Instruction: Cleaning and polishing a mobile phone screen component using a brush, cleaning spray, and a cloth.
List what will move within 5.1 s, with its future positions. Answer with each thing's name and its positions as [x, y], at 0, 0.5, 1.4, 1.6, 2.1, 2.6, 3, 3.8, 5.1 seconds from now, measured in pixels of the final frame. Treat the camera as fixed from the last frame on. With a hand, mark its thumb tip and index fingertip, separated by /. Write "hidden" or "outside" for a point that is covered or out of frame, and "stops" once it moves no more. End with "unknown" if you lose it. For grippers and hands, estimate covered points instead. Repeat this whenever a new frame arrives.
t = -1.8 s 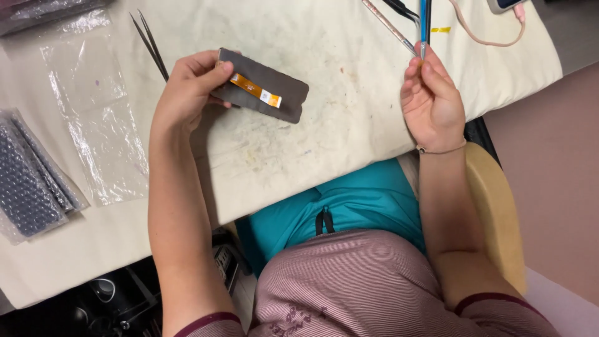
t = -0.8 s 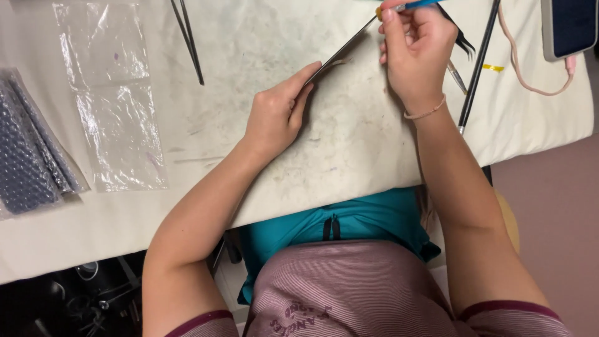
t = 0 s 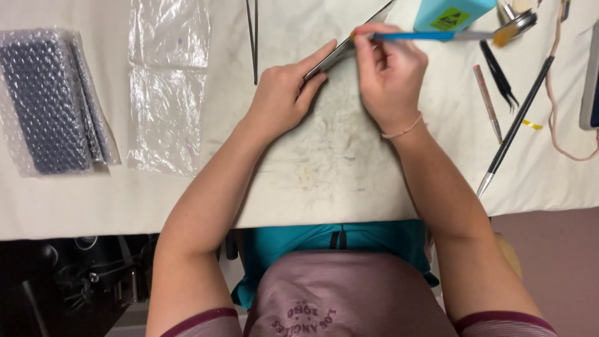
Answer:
dark phone screen panel with flex cable: [346, 42] [350, 52] [351, 49] [355, 50] [347, 63] [353, 62] [357, 60] [351, 61] [363, 63]
blue double-ended brush: [432, 36] [380, 86] [346, 121] [358, 112] [411, 82] [483, 44] [461, 27] [431, 78] [360, 123]
left hand: [320, 77]/[334, 45] [318, 78]/[338, 52] [299, 91]/[335, 55] [306, 83]/[335, 56] [317, 81]/[339, 59] [317, 84]/[340, 62] [317, 83]/[340, 62] [322, 86]/[339, 62] [315, 91]/[341, 60]
right hand: [363, 35]/[359, 46] [330, 70]/[330, 59] [317, 83]/[315, 77] [323, 79]/[320, 75] [360, 55]/[357, 51] [409, 34]/[401, 45] [418, 25]/[417, 44] [367, 51]/[363, 50] [314, 95]/[309, 93]

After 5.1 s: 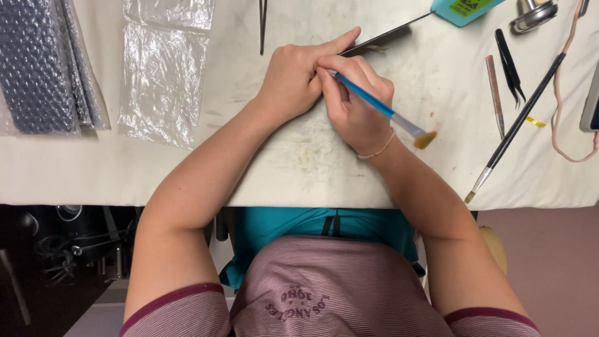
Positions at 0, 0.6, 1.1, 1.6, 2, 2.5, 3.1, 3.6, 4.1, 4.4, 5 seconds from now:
dark phone screen panel with flex cable: [379, 39] [365, 36] [373, 36] stops
blue double-ended brush: [373, 101] [450, 51] [451, 51] [453, 50] [454, 50] [399, 80] [362, 97] [442, 56] [521, 18] [438, 13] [468, 42]
left hand: [325, 66]/[357, 33] [333, 57]/[356, 32] [334, 56]/[357, 36] [334, 57]/[358, 35] [337, 59]/[360, 37] [333, 58]/[355, 35] [323, 63]/[355, 37] [332, 57]/[354, 35] stops
right hand: [327, 66]/[322, 64] [384, 27]/[379, 25] [439, 2]/[440, 24] outside/[442, 25] [389, 29]/[386, 27] [360, 46]/[358, 38] [337, 59]/[334, 51] [389, 26]/[384, 19] [434, 4]/[428, 22] outside/[431, 15] [400, 19]/[394, 19]

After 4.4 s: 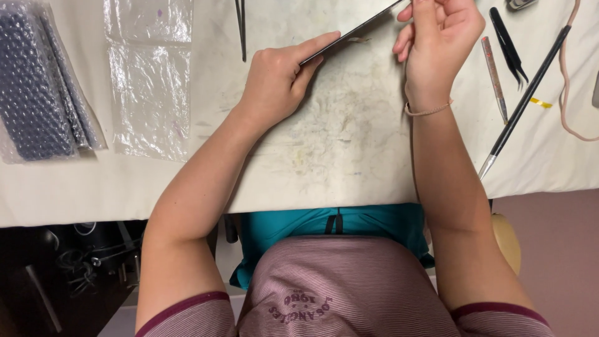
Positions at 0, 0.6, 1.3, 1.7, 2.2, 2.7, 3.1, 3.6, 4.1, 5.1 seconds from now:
dark phone screen panel with flex cable: [352, 33] [351, 31] [349, 29] [348, 30] [341, 60] [333, 26] [313, 21] [316, 25] [326, 10] [325, 17]
blue double-ended brush: [418, 1] [451, 30] [451, 34] [338, 104] [490, 45] outside [433, 6] outside [416, 49] outside
left hand: [315, 58]/[336, 34] [314, 57]/[334, 32] [314, 56]/[334, 30] [304, 62]/[332, 31] [327, 59]/[294, 30] [330, 40]/[345, 12] [311, 41]/outside [311, 51]/[314, 5] [297, 48]/[312, 14] [310, 38]/[319, 13]
right hand: outside/[412, 4] [377, 13]/[371, 13] [379, 6]/[379, 20] [308, 60]/[306, 56] [479, 56]/[480, 49] outside [322, 21]/[311, 15] [309, 35]/[303, 31] [306, 43]/[298, 41] outside

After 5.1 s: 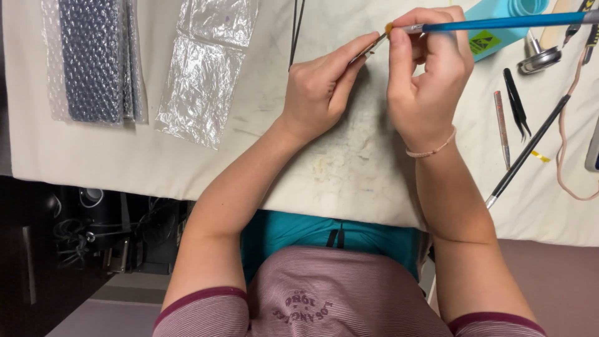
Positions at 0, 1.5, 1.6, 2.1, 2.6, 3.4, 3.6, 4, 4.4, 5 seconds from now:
blue double-ended brush: [501, 22] [455, 71] [427, 99] [458, 69] [444, 6] [478, 49] [447, 82] [433, 95] [498, 16] [438, 9]
left hand: [358, 58]/[373, 39] [347, 62]/[371, 38] [345, 66]/[372, 38] [353, 56]/[370, 35] [359, 59]/[375, 40] [354, 56]/[368, 35] [345, 64]/[372, 38] [350, 61]/[372, 38] [357, 56]/[371, 37] [358, 57]/[373, 40]
right hand: [405, 28]/[395, 26] [365, 57]/[360, 53] [357, 63]/[351, 58] [379, 45]/[371, 40] [416, 12]/[409, 24] [381, 41]/[374, 40] [360, 60]/[355, 55] [365, 55]/[360, 53] [409, 21]/[400, 23] [421, 7]/[415, 26]

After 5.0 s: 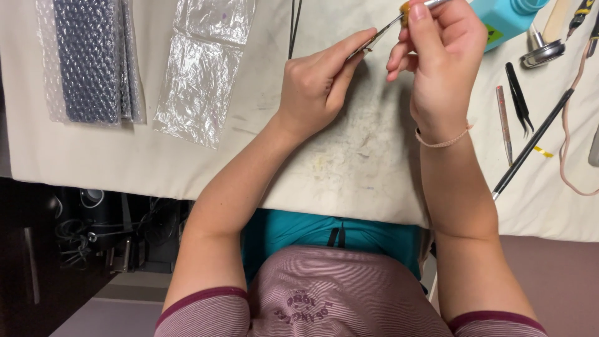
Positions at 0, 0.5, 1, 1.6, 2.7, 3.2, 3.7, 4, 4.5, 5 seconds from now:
dark phone screen panel with flex cable: [376, 36] [374, 34] [384, 46] [417, 80] [425, 88] [426, 83] [422, 81] [422, 79] [419, 77] [424, 76]
blue double-ended brush: [436, 3] [457, 62] [514, 70] [571, 81] [425, 127] [427, 127] [510, 101] [545, 77] [547, 92] [458, 105]
left hand: [355, 54]/[369, 36] [346, 56]/[367, 32] [366, 81]/[370, 13] [379, 95]/[393, 81] [379, 99]/[404, 90] [380, 97]/[398, 84] [375, 93]/[393, 81] [373, 91]/[392, 82] [374, 91]/[392, 80] [378, 90]/[396, 79]
right hand: [418, 1]/[412, 21] [361, 53]/[353, 48] [428, 39]/[423, 36] [489, 65]/[484, 63] [387, 98]/[388, 94] [395, 92]/[396, 90] [450, 74]/[449, 73] [482, 65]/[478, 90] [476, 67]/[468, 66] [403, 82]/[403, 77]

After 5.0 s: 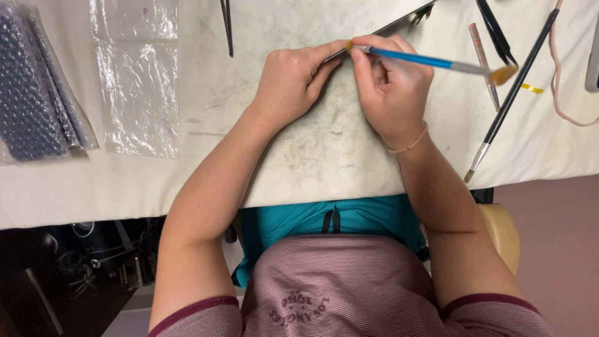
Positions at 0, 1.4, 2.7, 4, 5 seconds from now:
blue double-ended brush: [421, 60] [523, 9] [357, 112] [532, 13] [350, 107]
left hand: [335, 59]/[352, 42] [334, 59]/[348, 41] [327, 62]/[347, 41] [334, 61]/[350, 43] [317, 69]/[349, 48]
right hand: [356, 46]/[354, 40] outside/[456, 48] [332, 57]/[327, 54] outside/[435, 3] [339, 58]/[332, 53]

